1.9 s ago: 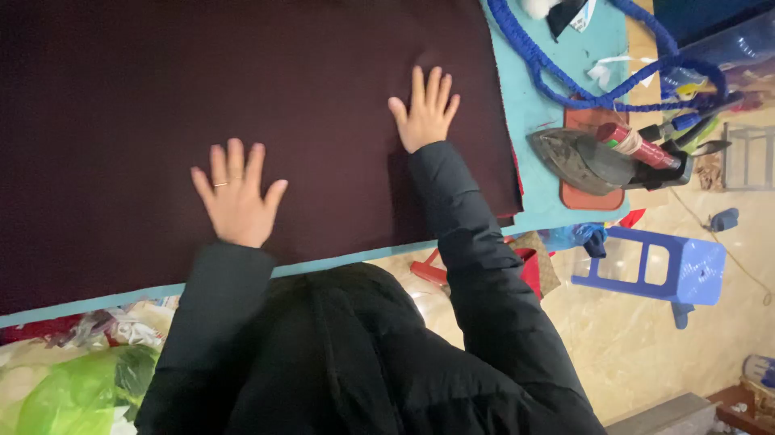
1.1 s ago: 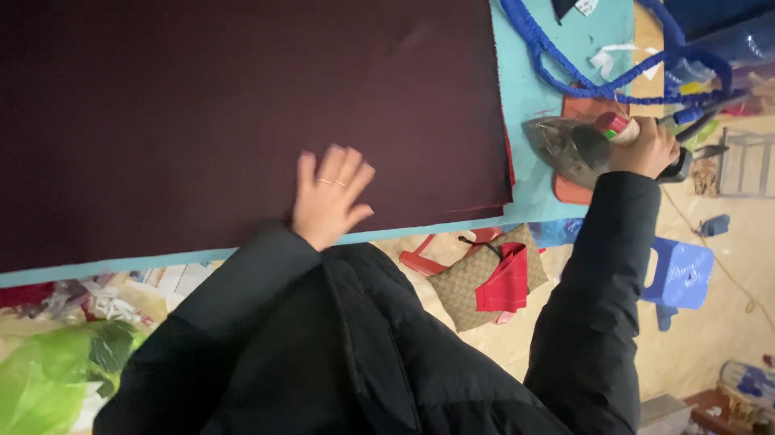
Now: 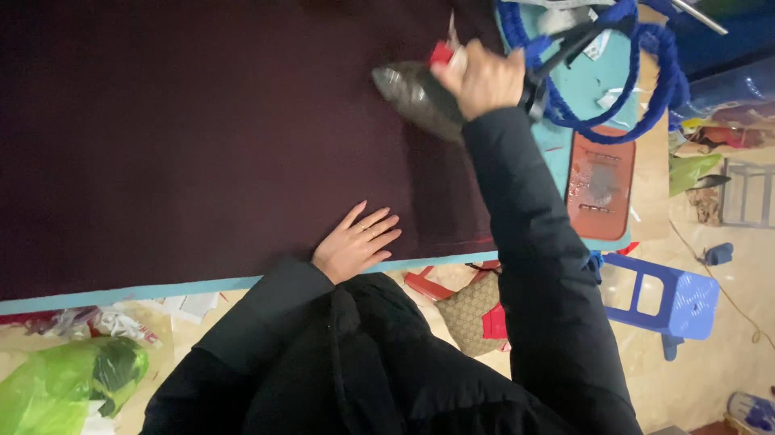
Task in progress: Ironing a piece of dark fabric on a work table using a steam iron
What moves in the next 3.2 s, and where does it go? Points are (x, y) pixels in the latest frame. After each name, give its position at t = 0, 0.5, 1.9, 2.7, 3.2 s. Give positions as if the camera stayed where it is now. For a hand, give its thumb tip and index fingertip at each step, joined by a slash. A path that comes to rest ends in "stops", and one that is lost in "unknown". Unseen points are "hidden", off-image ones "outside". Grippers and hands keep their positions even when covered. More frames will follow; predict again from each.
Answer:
steam iron with red handle and blue hose: (446, 92) hidden hidden (374, 167) (378, 66)
left hand: (390, 253)/(400, 231) (385, 247)/(398, 235) (373, 269)/(386, 239) (361, 265)/(363, 240) (362, 263)/(363, 241)

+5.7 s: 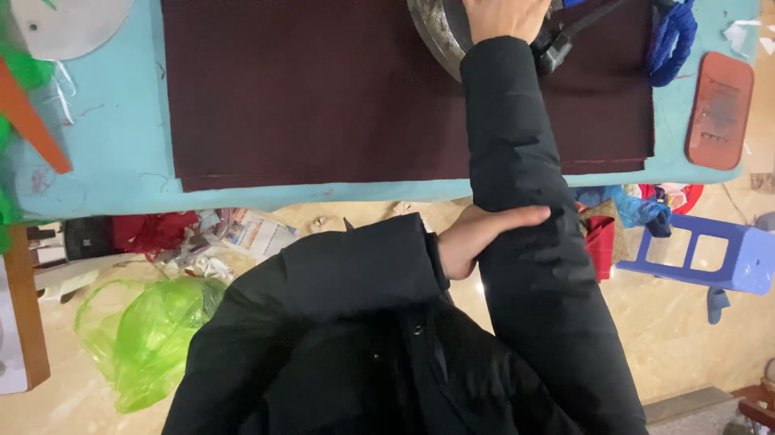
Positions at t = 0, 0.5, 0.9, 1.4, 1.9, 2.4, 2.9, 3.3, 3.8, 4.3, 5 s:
steam iron with red handle and blue hose: (463, 30) (458, 68) (454, 97) (450, 130) outside outside (529, 125) outside outside (463, 118) outside
left hand: (568, 216)/(528, 206) (576, 249)/(516, 205) (548, 234)/(536, 213) (427, 201)/(426, 193) (444, 186)/(445, 144) (446, 181)/(442, 145) (454, 149)/(450, 140) (492, 147)/(494, 104) (488, 149)/(491, 109) (328, 154)/(295, 130) (194, 161)/(187, 151)

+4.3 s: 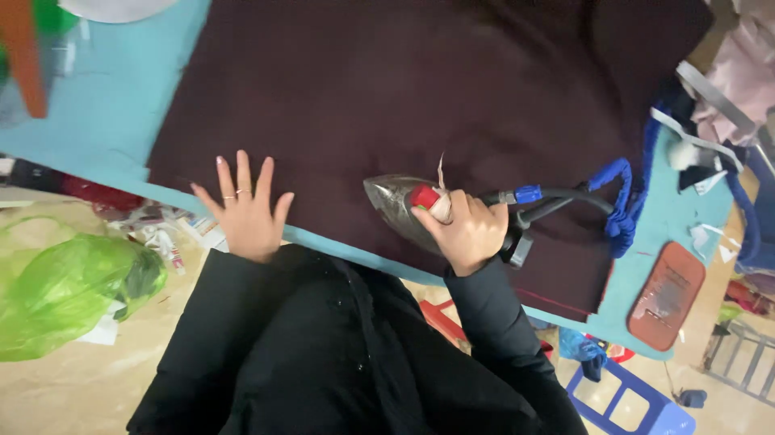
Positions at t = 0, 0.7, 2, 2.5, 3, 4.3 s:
steam iron with red handle and blue hose: (430, 214) (394, 59) (251, 132) (306, 67) (338, 4) outside
left hand: (296, 193)/(276, 159) (163, 148)/(162, 136) (170, 147)/(164, 136) (176, 153)/(172, 146) (169, 149)/(172, 146) (179, 154)/(173, 145)
right hand: (415, 207)/(455, 206) (382, 13)/(428, 24) (216, 134)/(271, 116) (283, 38)/(329, 49) outside outside

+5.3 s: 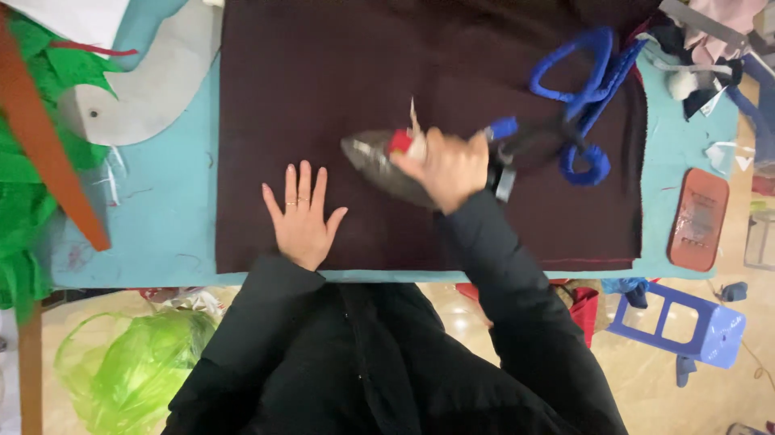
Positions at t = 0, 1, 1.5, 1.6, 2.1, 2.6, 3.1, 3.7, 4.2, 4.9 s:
steam iron with red handle and blue hose: (409, 164) (442, 190) (458, 140) (460, 98) (452, 109) (442, 233) (441, 228) (497, 188) (560, 241) (585, 132)
left hand: (346, 205)/(323, 168) (349, 202)/(351, 227) (392, 221)/(384, 204) (394, 235)/(384, 210) (393, 274)/(389, 244) (390, 315)/(384, 283) (384, 336)/(377, 309) (418, 332)/(416, 304) (518, 282)/(520, 247) (528, 233)/(517, 203)
right hand: (389, 156)/(435, 152) (436, 194)/(473, 178) (454, 137)/(497, 125) (454, 85)/(497, 75) (446, 97)/(485, 82) (443, 260)/(478, 238) (435, 251)/(479, 236) (500, 194)/(536, 178) (580, 256)/(612, 244) (610, 121)/(648, 118)

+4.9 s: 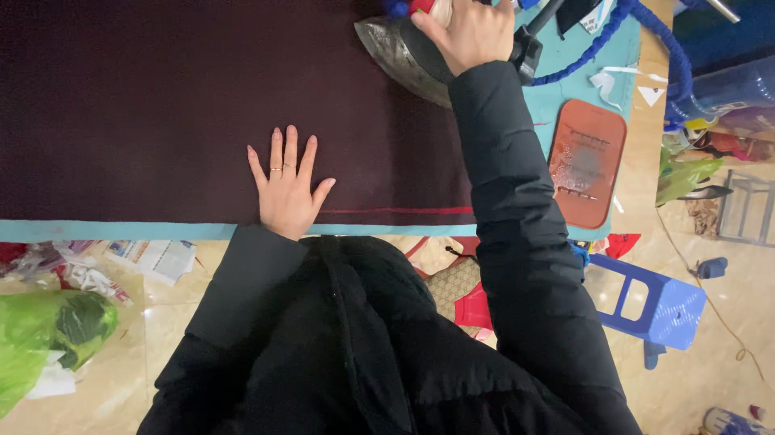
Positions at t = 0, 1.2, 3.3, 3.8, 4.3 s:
steam iron with red handle and blue hose: (424, 51) (594, 172) (599, 181) stops
dark maroon fabric: (248, 109) (248, 109) (240, 183) (224, 207) (240, 124)
right hand: (399, 13)/(455, 10) (605, 147)/(630, 162) (510, 277)/(535, 250) (471, 280)/(476, 277) (486, 198)/(498, 188)

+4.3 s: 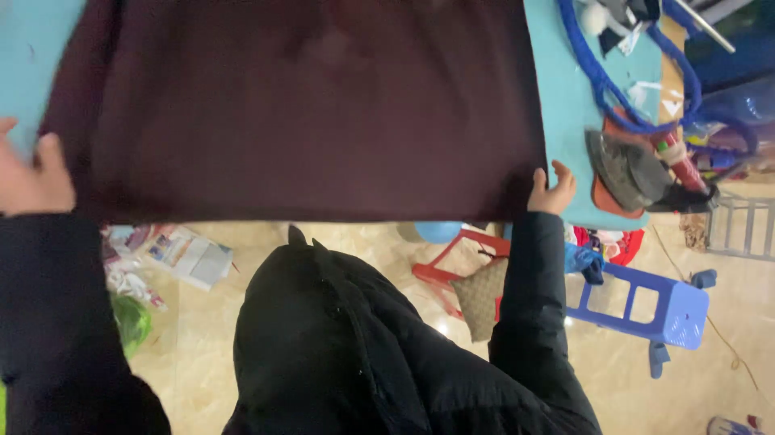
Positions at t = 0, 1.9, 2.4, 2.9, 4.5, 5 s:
dark maroon fabric: (303, 115) (313, 110) (330, 112) (303, 75) (303, 75) (307, 93)
right hand: (542, 172)/(553, 163) outside outside outside (522, 128)/(552, 117) (540, 155)/(544, 156)

